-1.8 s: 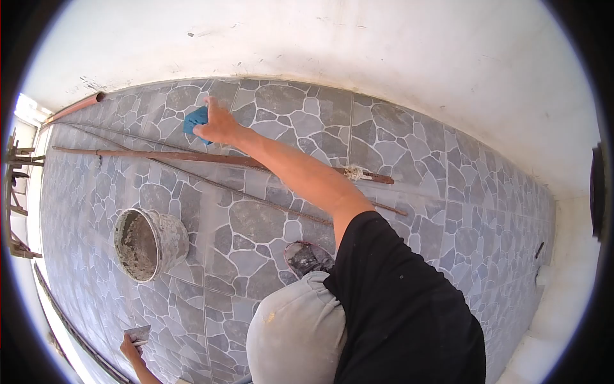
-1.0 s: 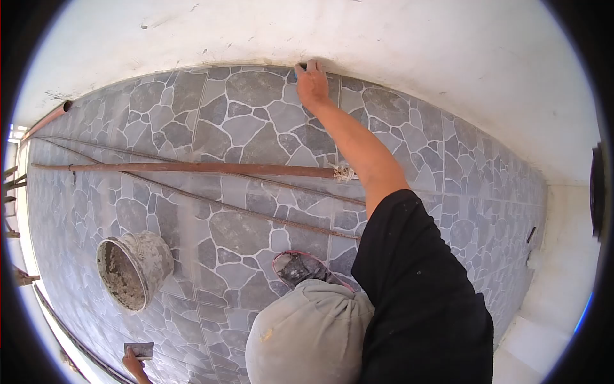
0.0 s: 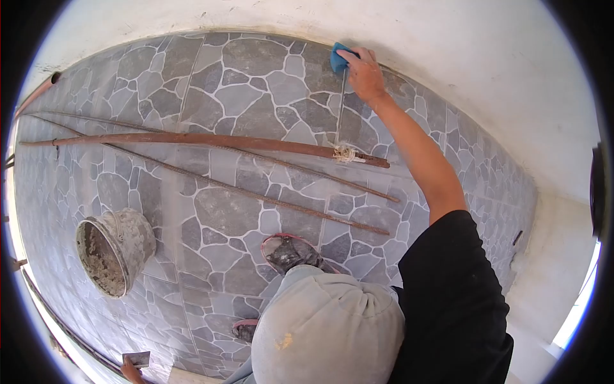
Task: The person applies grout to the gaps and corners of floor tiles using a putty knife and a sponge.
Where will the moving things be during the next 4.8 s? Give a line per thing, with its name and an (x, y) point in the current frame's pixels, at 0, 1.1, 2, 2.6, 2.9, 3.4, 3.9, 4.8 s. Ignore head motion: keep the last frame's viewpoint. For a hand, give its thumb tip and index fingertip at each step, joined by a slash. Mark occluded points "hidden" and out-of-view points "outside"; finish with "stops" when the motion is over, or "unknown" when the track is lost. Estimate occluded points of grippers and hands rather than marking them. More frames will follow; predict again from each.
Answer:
blue sponge: (340, 58) (446, 105) (337, 161) (342, 143) (333, 141) (294, 146) (428, 177) (366, 160)
metal putty knife: (136, 360) (147, 370) (80, 292) (81, 279) (77, 271) (75, 263) stops
long reddish-brown pole: (187, 138) (187, 138) (186, 157) (189, 171) stops
left hand: (121, 351)/(131, 357) (142, 368)/(138, 361) (78, 296)/(79, 293) (89, 277)/(96, 279) (81, 270)/(90, 269) (80, 264)/(90, 262) (81, 262)/(86, 261) (79, 262)/(83, 260)
right hand: (354, 68)/(340, 51) (447, 105)/(452, 106) (350, 169)/(338, 161) (351, 149)/(342, 139) (340, 154)/(332, 142) (298, 159)/(291, 153) (433, 185)/(430, 177) (372, 173)/(369, 165)

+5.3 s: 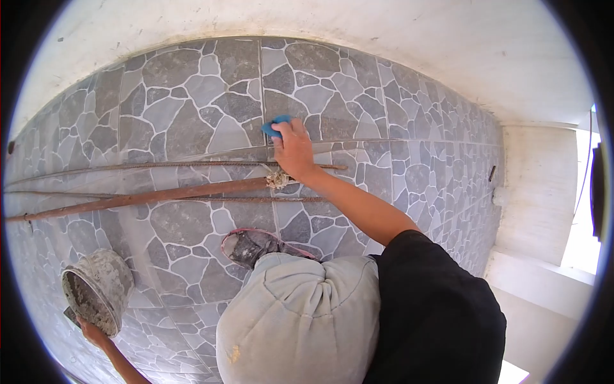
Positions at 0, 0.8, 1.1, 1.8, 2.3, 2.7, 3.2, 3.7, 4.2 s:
blue sponge: (275, 126) (232, 151) (234, 149) (113, 110) (113, 83) (120, 168) (104, 135) (251, 153) (134, 177)
right hand: (276, 139)/(276, 128) (244, 153)/(234, 154) (249, 151)/(237, 151) (118, 113)/(111, 109) (116, 87)/(114, 82) (132, 172)/(115, 165) (112, 140)/(98, 129) (265, 148)/(247, 153) (142, 176)/(135, 177)

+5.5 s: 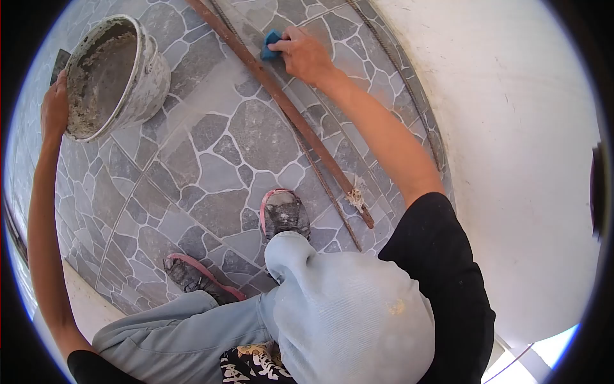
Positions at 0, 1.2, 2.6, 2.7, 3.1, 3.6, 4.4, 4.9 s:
blue sponge: (272, 45) (379, 197) (352, 130) (349, 94) (293, 24) (342, 7) (229, 155) (229, 155)
white bucket of grout: (115, 79) (105, 90) (109, 90) (112, 87) (115, 81) (112, 77) stops
long reddish-brown pole: (264, 77) (264, 77) (264, 77) (264, 77) (264, 77) (264, 77) (170, 9) (178, 24)
thin steel rebar rod: (264, 79) (264, 79) (264, 79) (264, 79) (264, 79) (264, 79) (264, 79) (219, 16)
right hand: (287, 51)/(275, 46) (382, 207)/(377, 200) (366, 134)/(363, 119) (359, 100)/(352, 85) (298, 31)/(295, 19) (340, 12)/(345, 2) (281, 156)/(297, 138) (295, 134)/(307, 132)

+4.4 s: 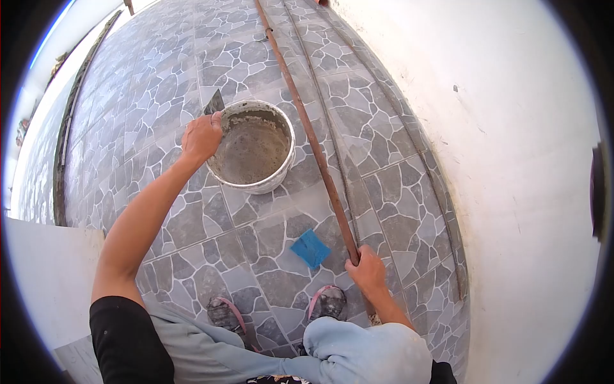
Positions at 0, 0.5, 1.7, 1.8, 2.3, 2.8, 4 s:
blue sponge: (311, 249) (311, 249) (311, 249) (311, 249) (355, 247) (291, 209) (318, 200)
long reddish-brown pole: (306, 123) (311, 140) (388, 116) (386, 115) (418, 165) stops
thin steel rebar rod: (328, 122) (337, 147) (397, 117) stops
left hand: (218, 111)/(213, 125) (218, 113)/(213, 126) (219, 112)/(213, 123) (218, 112)/(212, 122) (217, 110)/(210, 121) (219, 111)/(212, 122) (231, 117)/(220, 123)
right hand: (346, 262)/(360, 253) (360, 249)/(368, 251) (438, 216)/(445, 215) (435, 211)/(443, 205) (362, 257)/(355, 245) (309, 209)/(306, 195) (329, 207)/(315, 192)

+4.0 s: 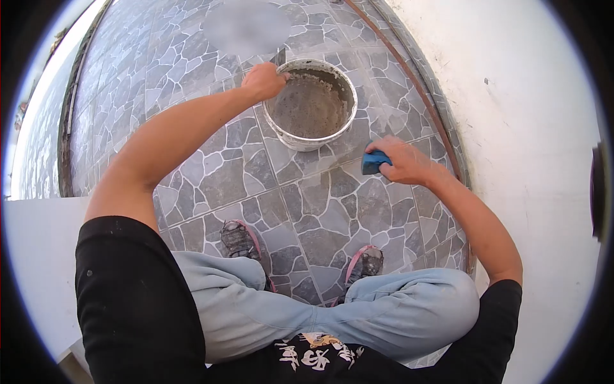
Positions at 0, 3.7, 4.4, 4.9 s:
blue sponge: (375, 161) hidden (269, 153) (357, 118)
metal putty knife: (279, 58) hidden (283, 15) (246, 19)
white bucket of grout: (310, 104) hidden (309, 56) (281, 51)

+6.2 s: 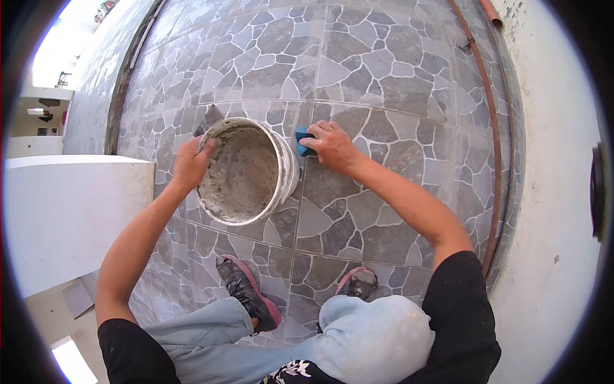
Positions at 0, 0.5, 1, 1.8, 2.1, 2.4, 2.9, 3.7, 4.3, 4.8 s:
blue sponge: (305, 141) (301, 120) (307, 124) (318, 99) (344, 100) (368, 104) (352, 108) (471, 110) (457, 117) (353, 192)
metal putty knife: (209, 121) (210, 121) (206, 125) (210, 119) (211, 120) (208, 120) (208, 120) (210, 120) (211, 117) (250, 90)
white bucket of grout: (247, 171) (245, 174) (245, 172) (246, 174) (245, 175) (241, 173) (243, 172) (243, 174) (247, 168) (280, 152)
left hand: (213, 139)/(214, 139) (213, 140)/(214, 141) (213, 138)/(215, 138) (213, 140)/(213, 139) (212, 139)/(211, 137) (212, 140)/(208, 140) (212, 139)/(210, 139) (212, 140)/(210, 138) (215, 138)/(214, 138) (251, 113)/(250, 114)
right hand: (323, 132)/(313, 128) (309, 114)/(303, 111) (316, 131)/(308, 127) (332, 105)/(326, 103) (350, 108)/(347, 106) (376, 111)/(371, 107) (376, 116)/(372, 109) (463, 111)/(465, 111) (450, 121)/(450, 118) (363, 200)/(351, 190)

